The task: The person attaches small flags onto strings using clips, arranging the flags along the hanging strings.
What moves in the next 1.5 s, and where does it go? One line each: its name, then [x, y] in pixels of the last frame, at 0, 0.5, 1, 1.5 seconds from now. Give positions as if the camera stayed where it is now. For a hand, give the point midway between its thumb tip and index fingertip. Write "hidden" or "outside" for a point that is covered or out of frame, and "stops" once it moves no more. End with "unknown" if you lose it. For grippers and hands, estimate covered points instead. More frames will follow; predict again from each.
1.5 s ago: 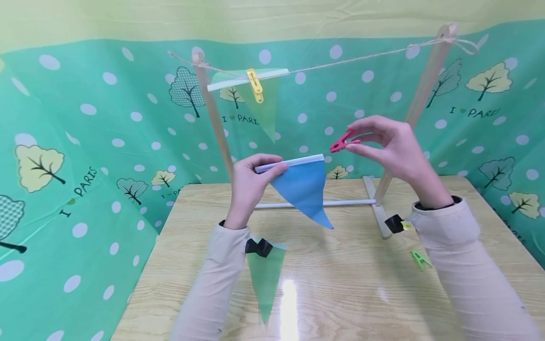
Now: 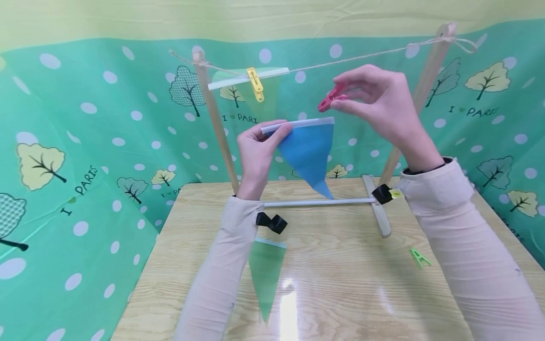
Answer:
blue triangular flag: [309, 149] [314, 130] [321, 115] [325, 107]
red clothespin: [330, 99] [329, 80] [325, 70] [320, 64]
left hand: [286, 122] [286, 107] [292, 93] [295, 85]
right hand: [334, 92] [338, 70] [332, 56] [329, 46]

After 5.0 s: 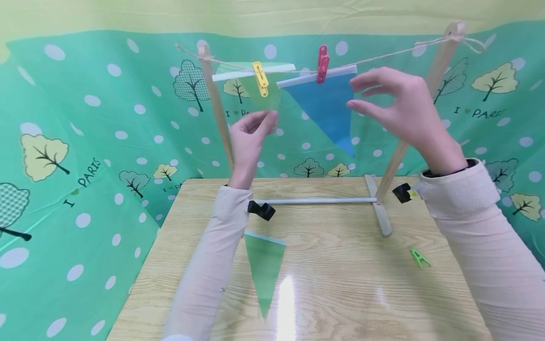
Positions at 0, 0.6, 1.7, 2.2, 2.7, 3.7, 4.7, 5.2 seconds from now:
left hand: [272, 112] [262, 136] [255, 177] [255, 190] [255, 207] [257, 232] [258, 238] [258, 241]
right hand: [350, 93] [357, 114] [385, 174] [387, 192] [392, 209] [406, 239] [416, 256] [414, 261]

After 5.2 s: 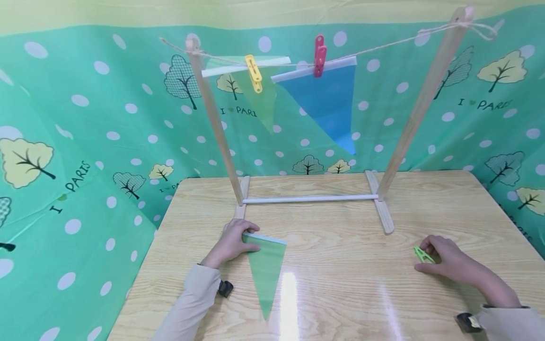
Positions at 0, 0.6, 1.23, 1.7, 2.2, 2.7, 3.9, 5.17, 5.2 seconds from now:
green triangular flag: [265, 265] [269, 264] [269, 256] [271, 250] [273, 247] [271, 240] [286, 223] [302, 213] [302, 214]
lime green clothespin: [423, 256] [422, 256] [421, 255] [419, 251] [419, 246] [416, 241] [399, 222] [400, 203] [400, 203]
left hand: [256, 241] [255, 246] [253, 239] [255, 231] [251, 233] [255, 224] [262, 210] [279, 197] [279, 197]
right hand: [418, 260] [418, 261] [416, 260] [414, 256] [415, 249] [410, 244] [397, 223] [403, 203] [403, 202]

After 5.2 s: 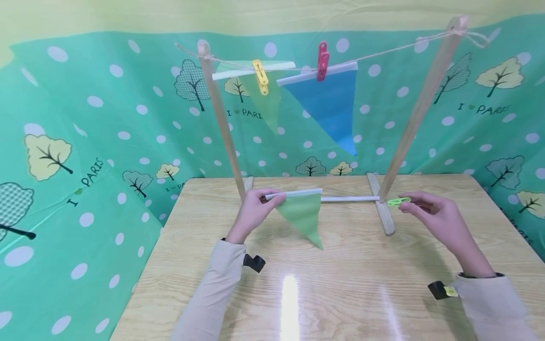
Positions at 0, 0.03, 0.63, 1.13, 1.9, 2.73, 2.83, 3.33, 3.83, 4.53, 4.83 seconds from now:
green triangular flag: [304, 211] [304, 211] [311, 204] [315, 201] [324, 194] [343, 180] [344, 178] [350, 173] [356, 163] [369, 147] [375, 136]
lime green clothespin: [399, 201] [398, 201] [394, 191] [390, 179] [394, 173] [402, 152] [403, 151] [406, 136] [405, 124] [405, 107] [407, 98]
left hand: [282, 196] [282, 196] [288, 189] [293, 185] [302, 177] [320, 161] [322, 160] [327, 154] [330, 142] [341, 128] [347, 117]
right hand: [403, 203] [403, 203] [398, 191] [396, 179] [401, 167] [407, 149] [408, 148] [412, 131] [413, 118] [415, 96] [418, 85]

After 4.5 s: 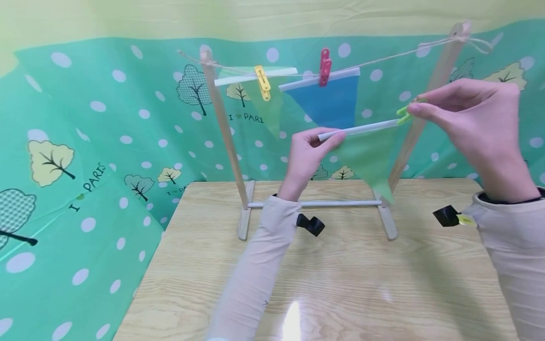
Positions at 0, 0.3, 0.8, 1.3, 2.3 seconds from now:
green triangular flag: [371, 152] [377, 141] [385, 124] [393, 109] [403, 96]
lime green clothespin: [408, 112] [410, 103] [413, 87] [418, 62] [412, 48]
left hand: [343, 132] [349, 122] [356, 105] [362, 91] [373, 72]
right hand: [418, 101] [421, 91] [426, 70] [436, 37] [425, 23]

